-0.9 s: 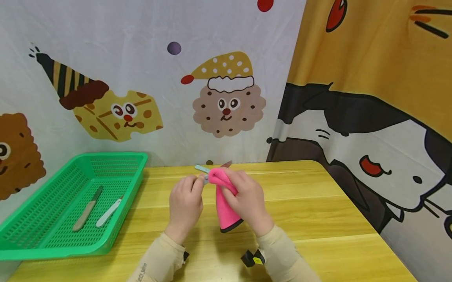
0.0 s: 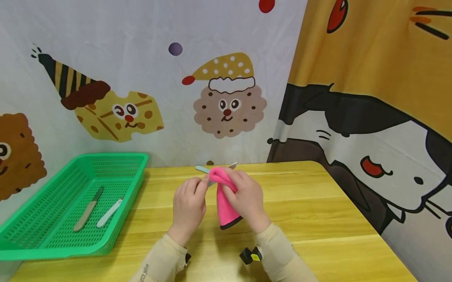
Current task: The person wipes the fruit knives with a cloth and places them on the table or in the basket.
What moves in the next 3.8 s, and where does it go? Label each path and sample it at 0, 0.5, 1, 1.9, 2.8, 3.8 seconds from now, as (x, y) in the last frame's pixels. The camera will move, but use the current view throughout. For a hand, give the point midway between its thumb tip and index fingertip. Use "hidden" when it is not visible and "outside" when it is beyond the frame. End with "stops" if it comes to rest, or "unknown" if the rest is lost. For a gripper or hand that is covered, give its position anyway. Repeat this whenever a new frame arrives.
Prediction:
pink cloth with black trim: (226, 199) (240, 189) (245, 187) (223, 205) (233, 194) (260, 186)
light blue fruit knife: (210, 182) (216, 179) (213, 178) hidden (214, 181) (204, 169)
left hand: (206, 183) (208, 181) (205, 181) (205, 186) (208, 182) (196, 174)
right hand: (223, 177) (242, 168) (248, 167) (217, 182) (233, 172) (264, 165)

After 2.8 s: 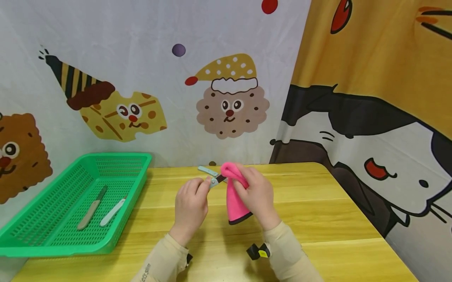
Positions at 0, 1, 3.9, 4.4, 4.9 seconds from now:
pink cloth with black trim: (235, 194) (262, 187) (262, 203) stops
light blue fruit knife: (215, 181) (206, 170) hidden hidden (109, 203)
left hand: (209, 182) (197, 174) unknown
right hand: (234, 173) (266, 166) (260, 181) stops

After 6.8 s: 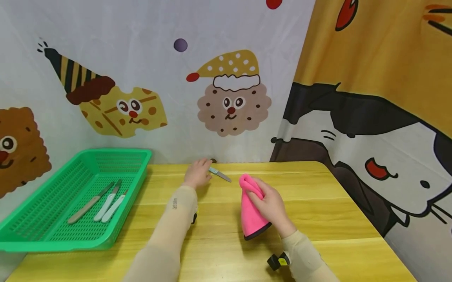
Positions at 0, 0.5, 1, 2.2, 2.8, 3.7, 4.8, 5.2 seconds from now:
pink cloth with black trim: (251, 208) (252, 207) (253, 207) (256, 206) (257, 201) (242, 196) (238, 191) (242, 181)
light blue fruit knife: (215, 172) (215, 172) (216, 172) (209, 176) (202, 161) (218, 172) (221, 182) (223, 182)
left hand: (212, 169) (218, 174) (215, 177) (205, 181) (202, 166) (216, 178) (218, 186) (219, 187)
right hand: (248, 186) (249, 186) (250, 185) (252, 183) (255, 179) (238, 176) (230, 172) (238, 162)

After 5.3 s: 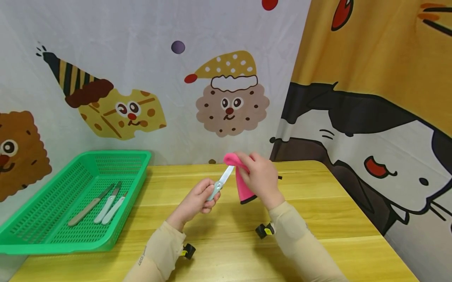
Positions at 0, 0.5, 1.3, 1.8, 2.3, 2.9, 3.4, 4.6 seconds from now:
pink cloth with black trim: (243, 179) (246, 177) (229, 200) (232, 197) (240, 186) (246, 179) (250, 178) (233, 200)
right hand: (238, 160) (245, 157) (221, 181) (225, 177) (235, 166) (243, 159) (250, 158) (223, 179)

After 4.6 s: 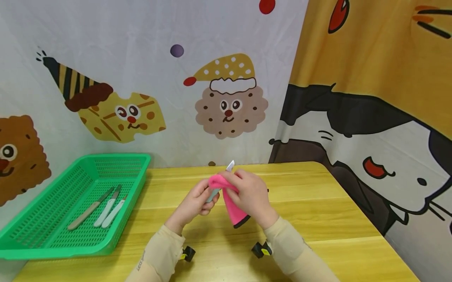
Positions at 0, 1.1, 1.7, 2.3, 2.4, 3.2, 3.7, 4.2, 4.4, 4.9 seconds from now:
pink cloth with black trim: (232, 201) (250, 180) (261, 185) (260, 189) (259, 190) (235, 199) (234, 195) (246, 183) (250, 180) (247, 183)
light blue fruit knife: (220, 183) (222, 185) (218, 180) (211, 164) (211, 164) (217, 167) (218, 174) (222, 172) (221, 171) (218, 166)
left hand: (217, 186) (218, 192) (214, 188) (207, 172) (206, 171) (213, 172) (216, 178) (216, 179) (214, 178) (211, 177)
right hand: (223, 181) (250, 161) (263, 165) (260, 168) (260, 169) (228, 176) (229, 173) (246, 166) (251, 163) (246, 163)

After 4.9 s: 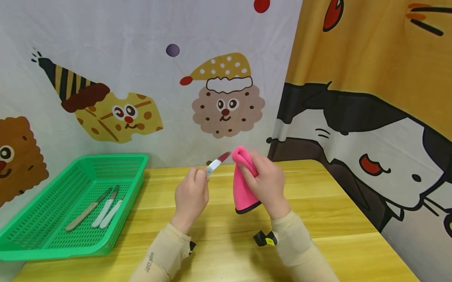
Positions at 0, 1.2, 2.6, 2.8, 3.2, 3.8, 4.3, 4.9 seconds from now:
pink cloth with black trim: (244, 182) (232, 184) (238, 181) (232, 186) (225, 194) (236, 187) (251, 182) (261, 194)
light blue fruit knife: (215, 164) (218, 176) (212, 167) (212, 170) (213, 182) (220, 182) (213, 180) (183, 147)
left hand: (208, 175) (215, 182) (208, 174) (211, 177) (215, 186) (216, 188) (207, 187) (177, 156)
right hand: (243, 161) (230, 164) (238, 162) (229, 166) (222, 173) (235, 168) (251, 164) (259, 174)

